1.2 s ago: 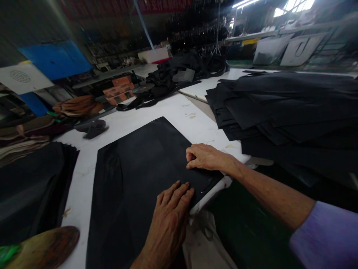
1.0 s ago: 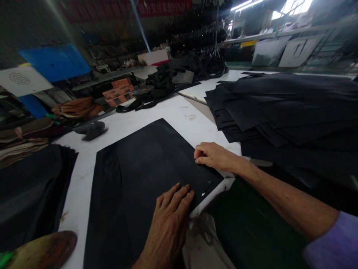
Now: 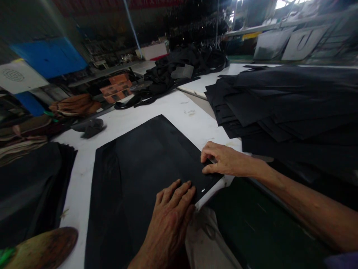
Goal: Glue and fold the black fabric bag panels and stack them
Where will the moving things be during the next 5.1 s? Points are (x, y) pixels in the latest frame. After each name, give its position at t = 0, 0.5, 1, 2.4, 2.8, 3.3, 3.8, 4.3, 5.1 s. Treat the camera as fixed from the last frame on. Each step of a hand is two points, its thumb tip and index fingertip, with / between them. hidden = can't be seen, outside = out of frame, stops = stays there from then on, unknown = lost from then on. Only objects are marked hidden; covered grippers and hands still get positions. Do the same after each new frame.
black fabric bag panel: (145, 182) (146, 182) (144, 182) (145, 181) (144, 182) (141, 183) (140, 173) (139, 186) (140, 189)
left hand: (188, 207)/(197, 190) (177, 202)/(185, 180) (165, 196)/(168, 174) (191, 207)/(199, 189) (191, 207)/(198, 189) (191, 206)/(198, 189) (185, 199)/(195, 187) (187, 205)/(198, 189) (189, 206)/(198, 190)
right hand: (204, 171)/(204, 165) (207, 176)/(205, 167) (207, 175)/(204, 167) (210, 179)/(202, 167) (206, 190)/(197, 168) (214, 185)/(199, 165) (224, 152)/(214, 153) (230, 195)/(203, 190) (232, 197)/(204, 191)

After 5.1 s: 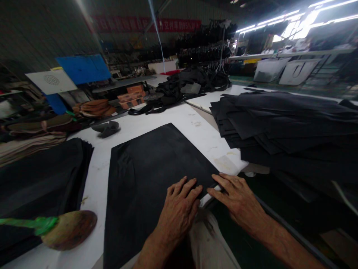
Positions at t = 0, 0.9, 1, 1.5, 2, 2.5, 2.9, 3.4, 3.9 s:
left hand: (195, 200)/(203, 188) (196, 201)/(203, 189) (195, 202)/(203, 189) (196, 201)/(203, 188) (197, 203)/(203, 190) (193, 202)/(197, 199) (202, 202)/(207, 198) (205, 204)/(208, 194) (206, 204)/(208, 194)
right hand: (231, 195)/(208, 189) (232, 189)/(213, 179) (228, 190)/(210, 179) (236, 190)/(213, 183) (222, 188)/(204, 180) (220, 187)/(204, 182) (228, 179)/(214, 175) (237, 179)/(221, 180) (238, 181)/(223, 177)

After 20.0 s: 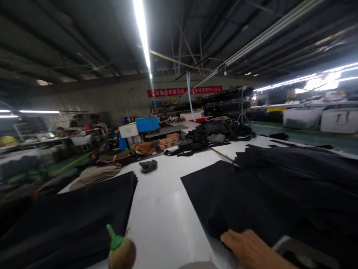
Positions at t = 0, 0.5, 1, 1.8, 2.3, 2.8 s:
black fabric bag panel with strap: (238, 202) (223, 230) (200, 213) (196, 215) stops

